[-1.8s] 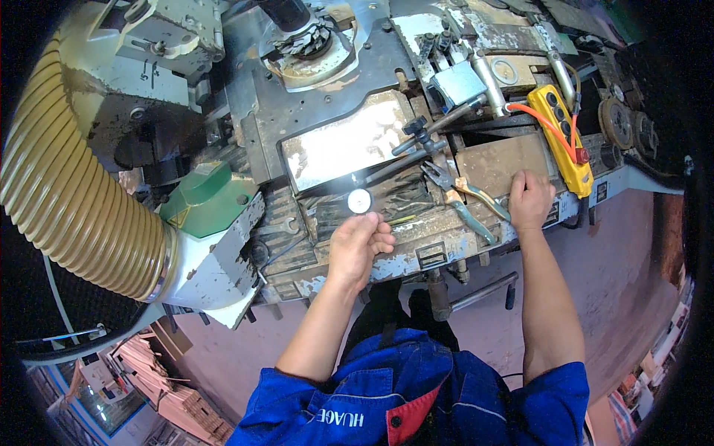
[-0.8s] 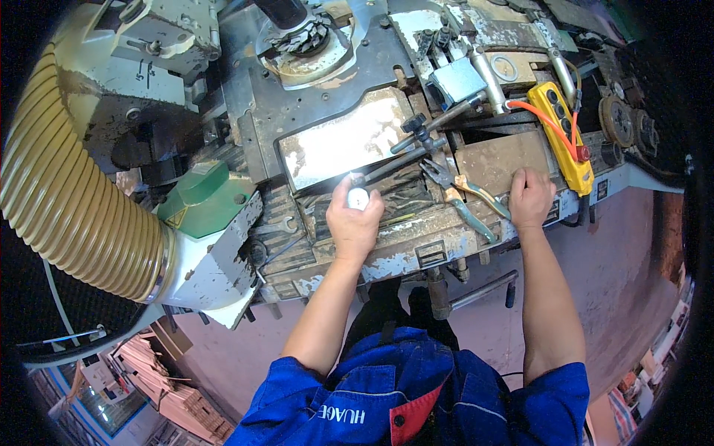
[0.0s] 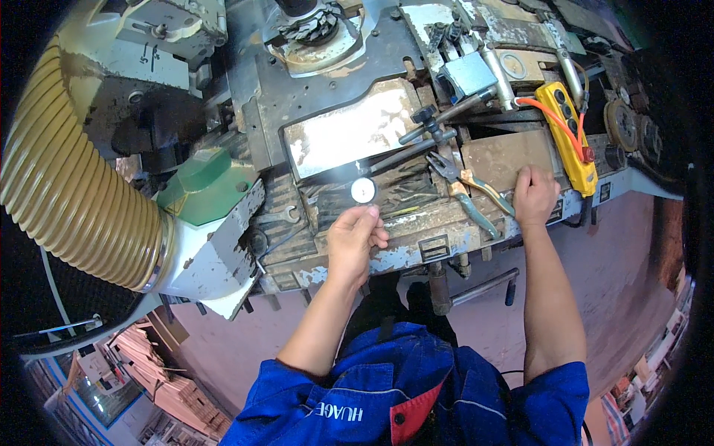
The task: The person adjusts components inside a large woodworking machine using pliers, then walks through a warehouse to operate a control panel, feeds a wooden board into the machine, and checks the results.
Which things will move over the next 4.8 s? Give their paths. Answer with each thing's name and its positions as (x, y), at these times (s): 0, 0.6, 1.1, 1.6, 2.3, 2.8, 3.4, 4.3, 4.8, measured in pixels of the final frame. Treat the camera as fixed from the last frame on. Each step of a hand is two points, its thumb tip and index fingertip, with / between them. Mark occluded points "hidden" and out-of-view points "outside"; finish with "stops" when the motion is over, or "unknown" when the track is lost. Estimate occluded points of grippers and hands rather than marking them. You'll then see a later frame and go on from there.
metal crank handle: (482, 289) (482, 289) (482, 289) (482, 289) (482, 289) (462, 269) (475, 280) (475, 283) (480, 303)
left hand: (373, 210)/(376, 214) (379, 218)/(380, 215) (403, 268)/(402, 260) (403, 322)/(399, 311) (494, 339)/(490, 319) (420, 296)/(400, 283) (447, 259)/(442, 258) (445, 255)/(443, 264) (453, 286)/(446, 287)
right hand: (524, 169)/(523, 173) (523, 170)/(523, 175) (520, 170)/(520, 176) (573, 268)/(591, 246) unknown

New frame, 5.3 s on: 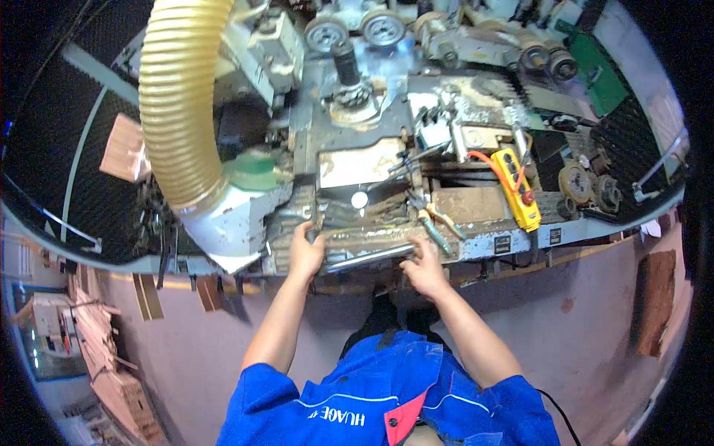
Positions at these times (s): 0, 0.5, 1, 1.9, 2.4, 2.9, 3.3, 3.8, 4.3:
metal crank handle: (366, 259) (352, 239) (384, 240) hidden hidden hidden hidden hidden hidden
left hand: (322, 236)/(309, 223) (312, 221)/(293, 207) (376, 253)/(363, 226) (591, 313)/(602, 293) (660, 277)/(667, 265) (667, 227)/(669, 213) (663, 192)/(660, 179) (655, 157)/(653, 142) (654, 156)/(650, 140)
right hand: (406, 263)/(410, 239) (387, 237)/(392, 220) (451, 311)/(452, 304) (527, 388)/(525, 389) (553, 390)/(551, 389) (629, 326)/(628, 328) (659, 265)/(658, 265) (664, 206)/(663, 207) (663, 153)/(662, 150)

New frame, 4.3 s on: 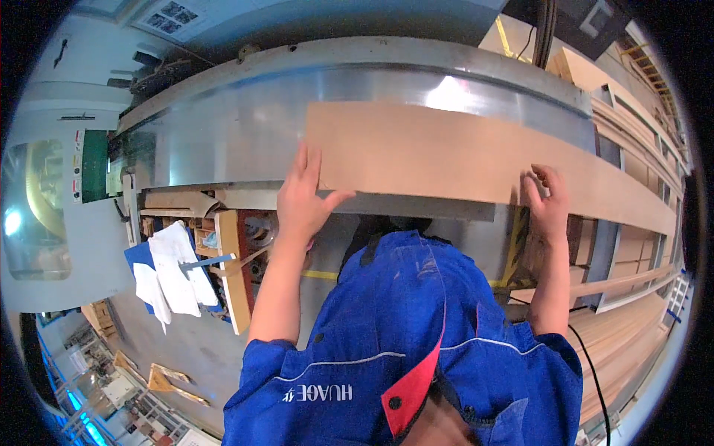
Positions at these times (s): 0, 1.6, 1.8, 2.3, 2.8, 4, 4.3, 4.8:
long wooden board: (480, 158) (418, 138) (327, 130) (259, 130) (291, 114) (278, 94) (279, 96) (293, 93)
left hand: (349, 194)/(315, 148) (277, 157)/(281, 153) (214, 160)/(217, 160) (251, 139)/(222, 148) (240, 114)/(211, 127) (183, 133)/(165, 139) (215, 126)/(193, 131) (223, 115)/(206, 121)
right hand: (530, 180)/(535, 168) (515, 125)/(525, 125) (436, 107)/(450, 104) (321, 132)/(318, 102) (452, 172)/(431, 103) (239, 147)/(230, 106) outside outside

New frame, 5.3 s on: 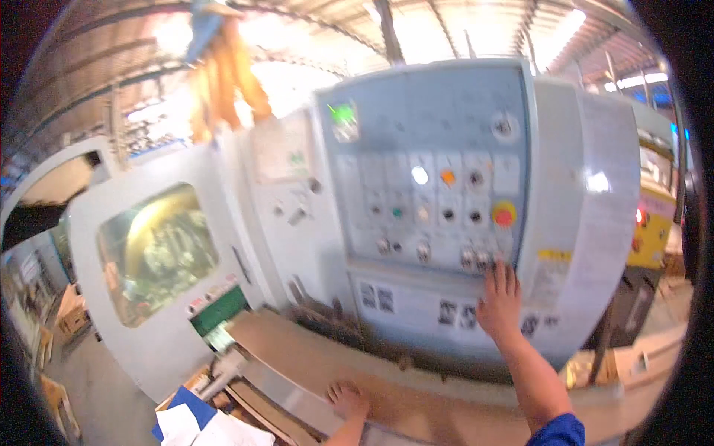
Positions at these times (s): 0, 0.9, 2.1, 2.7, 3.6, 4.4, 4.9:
left hand: (358, 388)/(341, 382) (374, 414)/(360, 403) outside outside unknown
right hand: (484, 303)/(492, 266) (470, 294)/(472, 268) (500, 415)/(512, 406) unknown

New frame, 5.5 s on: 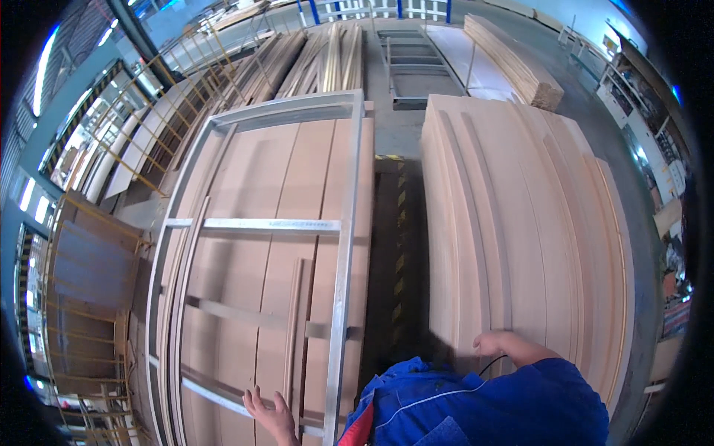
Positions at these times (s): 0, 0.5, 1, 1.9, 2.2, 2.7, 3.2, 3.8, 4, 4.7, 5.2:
left hand: (275, 397)/(256, 389) (289, 255)/(273, 244) (302, 21)/(284, 9) outside outside (266, 89)/(255, 101) (217, 113)/(207, 123) unknown
right hand: (476, 355)/(474, 347) (459, 252)/(459, 251) (442, 142)/(442, 143) (421, 83)/(423, 85) (402, 66)/(403, 68) (334, 72)/(336, 70) (287, 78)/(288, 76) (197, 123)/(196, 124) (175, 138)/(177, 140) (168, 192)/(170, 191) (110, 295)/(111, 295)

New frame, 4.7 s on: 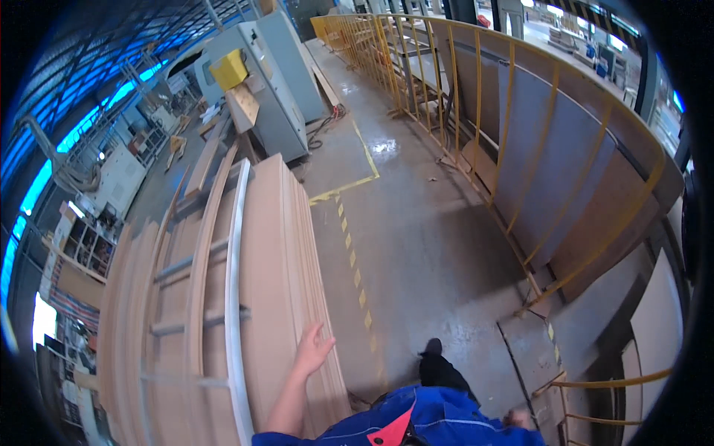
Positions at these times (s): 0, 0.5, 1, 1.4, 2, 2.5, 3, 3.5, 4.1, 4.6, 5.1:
left hand: (334, 341)/(322, 324) (355, 336)/(348, 340) (305, 152)/(301, 155) (337, 196)/(332, 203) (301, 94)/(298, 96) (314, 135)/(312, 140) (314, 112)/(311, 114) (298, 107)/(295, 110) (392, 156)/(391, 162) (403, 152)/(410, 161) (453, 177)/(454, 176)
right hand: (504, 415)/(504, 417) (455, 200)/(454, 202) (469, 213)/(469, 217) (409, 120)/(409, 123) (403, 120)/(403, 121) (387, 89)/(388, 91) (396, 112)/(396, 114) (350, 113)/(353, 116) (341, 115)/(344, 116) (331, 133)/(332, 133) (327, 195)/(328, 196)

